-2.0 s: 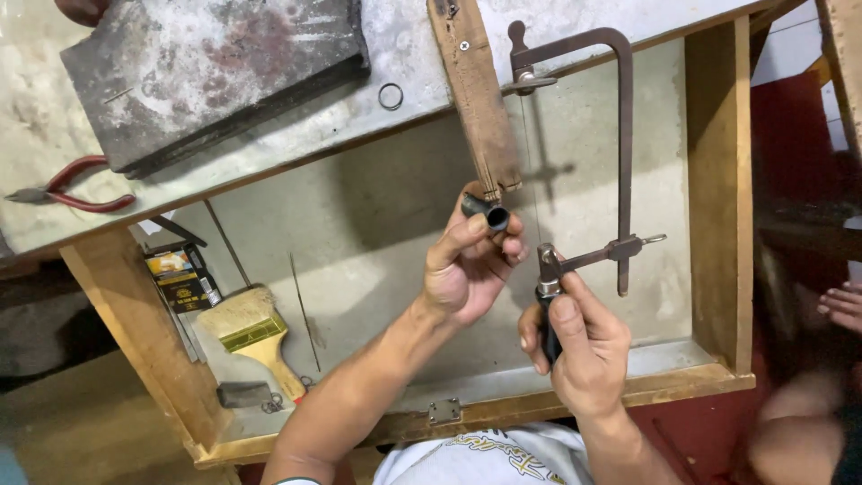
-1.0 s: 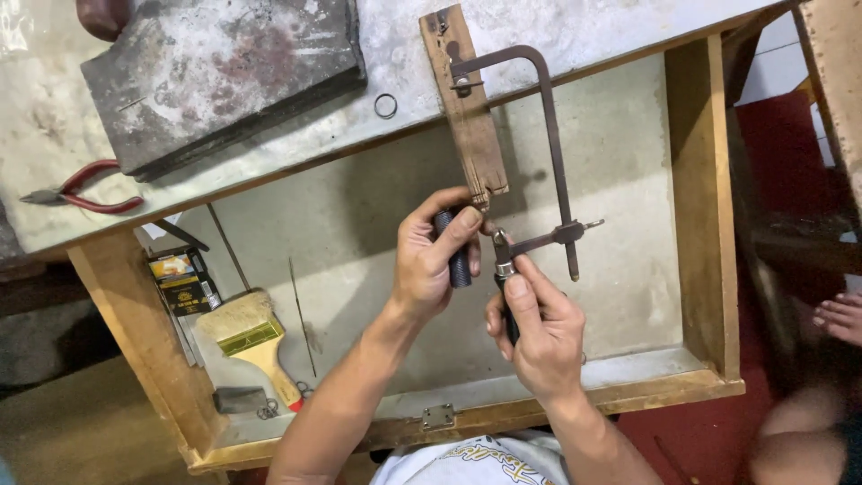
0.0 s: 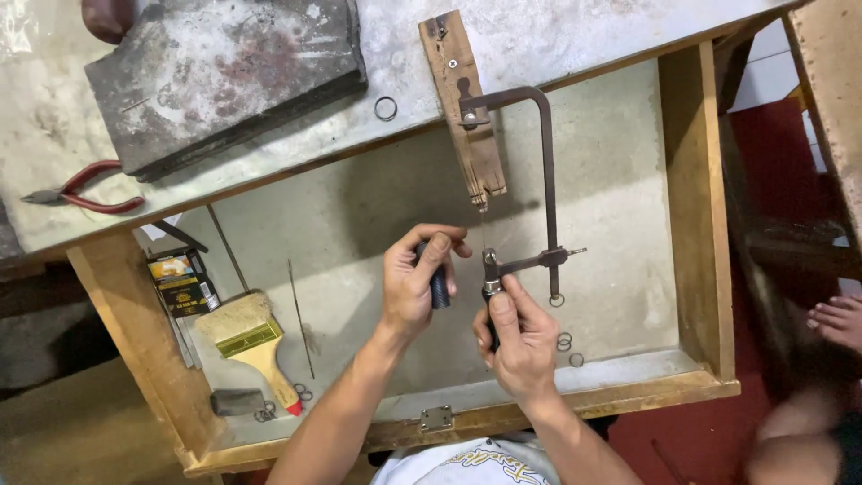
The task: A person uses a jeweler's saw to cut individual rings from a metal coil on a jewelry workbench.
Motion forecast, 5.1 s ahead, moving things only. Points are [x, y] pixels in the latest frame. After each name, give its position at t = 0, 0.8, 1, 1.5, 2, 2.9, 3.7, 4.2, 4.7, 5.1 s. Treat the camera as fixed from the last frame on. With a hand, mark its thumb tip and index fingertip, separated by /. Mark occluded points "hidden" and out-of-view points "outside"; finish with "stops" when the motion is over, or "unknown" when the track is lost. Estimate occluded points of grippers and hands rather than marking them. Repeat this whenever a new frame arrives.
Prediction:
jeweler's saw: [550, 222] [560, 190] [566, 196] [563, 195] [556, 195] [543, 193] [534, 234] [541, 201] [524, 236] [525, 218]
left hand: [444, 237]/[461, 237] [445, 245]/[459, 240] [442, 246]/[456, 241] [442, 249]/[456, 243] [446, 249]/[459, 244] [475, 294]/[484, 299] [474, 317]/[480, 305] [466, 287]/[452, 268] [463, 287]/[453, 265] [449, 270]/[454, 277]
right hand: [499, 300]/[488, 283] [505, 268]/[501, 238] [506, 270]/[500, 242] [506, 271]/[502, 241] [502, 274]/[498, 244] [486, 278]/[487, 240] [476, 307]/[465, 272] [467, 259]/[451, 240] [456, 293]/[436, 279] [443, 265]/[430, 247]

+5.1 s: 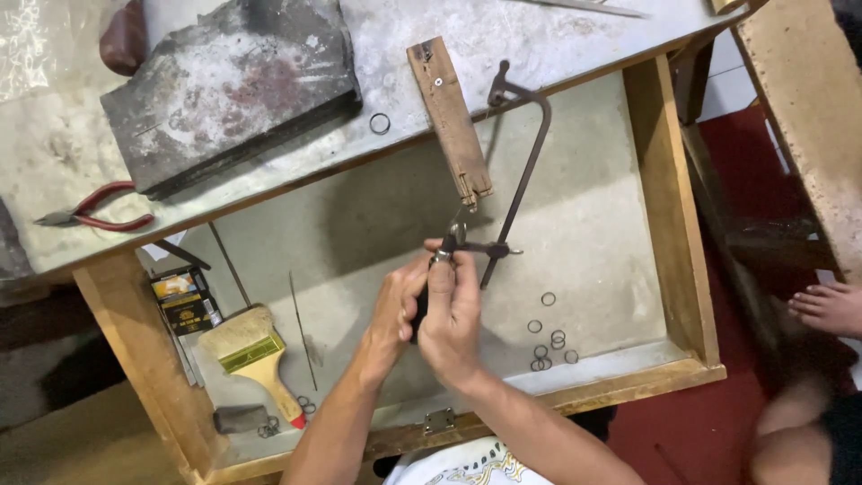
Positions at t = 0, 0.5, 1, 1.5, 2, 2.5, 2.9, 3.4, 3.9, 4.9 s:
jeweler's saw: [510, 218] [498, 254] [509, 220] [598, 215] [635, 225] [641, 219] [653, 215] [556, 177] [536, 165] [520, 149]
dark metal wire coil: hidden hidden hidden [415, 260] hidden hidden hidden [482, 227] [469, 211] [465, 207]
small cut metal ring: hidden hidden hidden hidden [471, 201] [325, 413] [325, 413] hidden hidden hidden
left hand: [444, 274]/[448, 281] [440, 281]/[442, 270] [431, 325]/[440, 322] [442, 247]/[432, 228] [457, 185]/[466, 183] [458, 168]/[458, 166] [372, 306]/[352, 296] [472, 219]/[484, 197] [466, 223]/[471, 174] [464, 218]/[466, 177]
right hand: [438, 265]/[425, 250] [425, 305]/[413, 294] [434, 257]/[422, 246] [496, 274]/[490, 252] [542, 286]/[536, 258] [552, 277]/[548, 250] [566, 277]/[556, 251] [470, 258]/[500, 225] [480, 232]/[499, 217] [488, 218]/[493, 215]

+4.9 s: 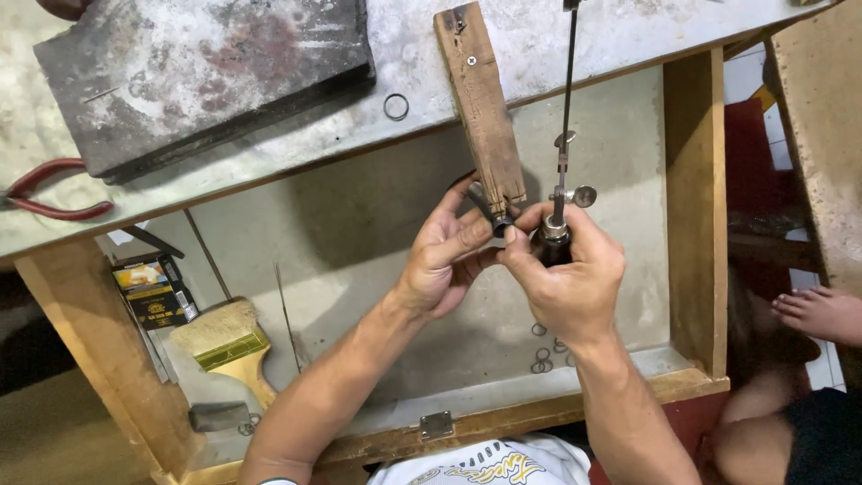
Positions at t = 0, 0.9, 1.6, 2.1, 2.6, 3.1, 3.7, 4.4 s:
jeweler's saw: [563, 151] [568, 151] [552, 148] [554, 146] [549, 146] [543, 146] [606, 211] [564, 185]
left hand: [489, 224]/[489, 173] [487, 227]/[475, 174] [490, 237]/[468, 152] [484, 229]/[472, 170] [482, 226]/[473, 178] [483, 220]/[466, 168] [489, 226]/[474, 170] [489, 225]/[478, 173]
right hand: [517, 226]/[525, 224] [514, 223]/[519, 231] [516, 230]/[519, 231] [516, 225]/[515, 228] [516, 218]/[516, 220] [518, 220]/[522, 220] [547, 278]/[554, 233] [542, 259]/[525, 242]

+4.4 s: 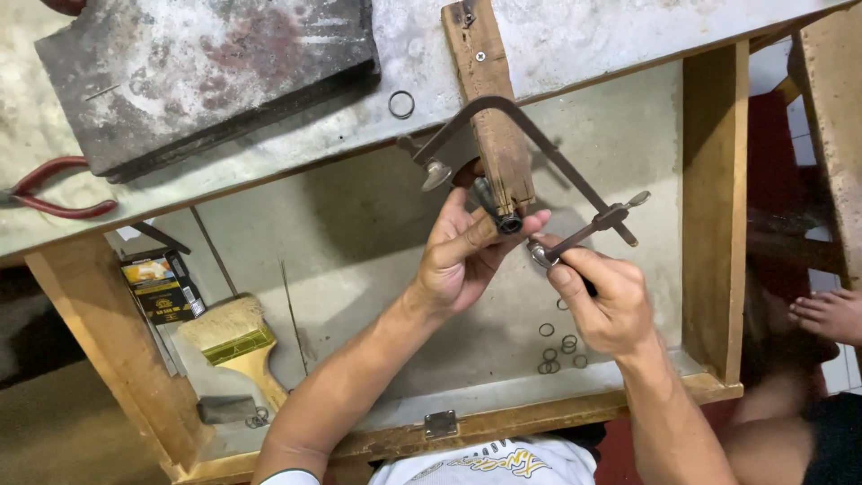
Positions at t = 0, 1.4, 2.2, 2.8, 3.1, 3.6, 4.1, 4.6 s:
jeweler's saw: [576, 186] [566, 196] [545, 210] [566, 264] [515, 255] stops
left hand: [498, 226]/[488, 171] [493, 229]/[471, 163] [497, 228]/[488, 164] [495, 226]/[485, 161] [497, 226]/[485, 164] [496, 226]/[486, 163] [496, 226]/[488, 167] [494, 229]/[511, 197]
right hand: [552, 262]/[534, 244] [546, 281]/[516, 267] [537, 293]/[505, 287] [515, 306]/[536, 269] [516, 320]/[532, 282] stops

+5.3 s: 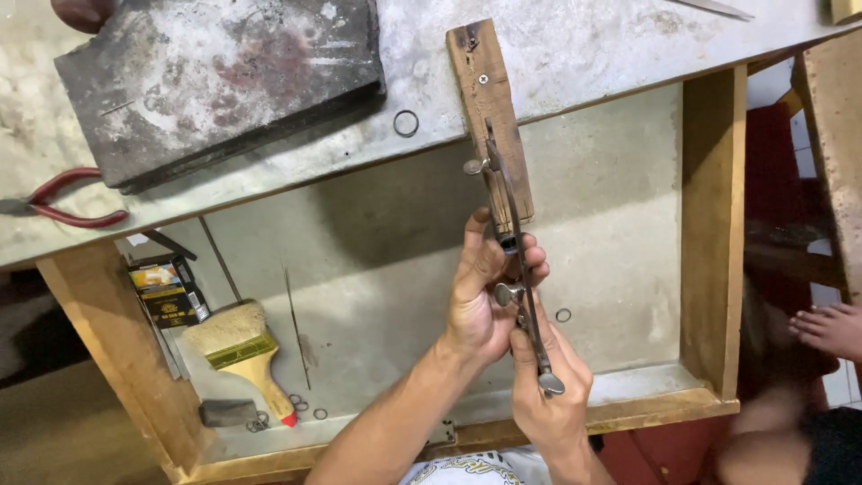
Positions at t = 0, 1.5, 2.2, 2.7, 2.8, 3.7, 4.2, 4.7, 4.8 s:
jeweler's saw: [524, 272] [527, 279] [522, 281] [526, 278] [529, 281] [531, 295] [530, 277] [524, 247] [523, 254]
left hand: [494, 246]/[491, 213] [504, 248]/[504, 204] stops
right hand: [518, 337]/[534, 298] [521, 343]/[536, 303] [521, 352]/[539, 311] [521, 350]/[534, 309] [526, 357]/[536, 312] [529, 362]/[536, 320] [527, 351]/[534, 305] [520, 322]/[531, 275] [522, 331]/[529, 286]

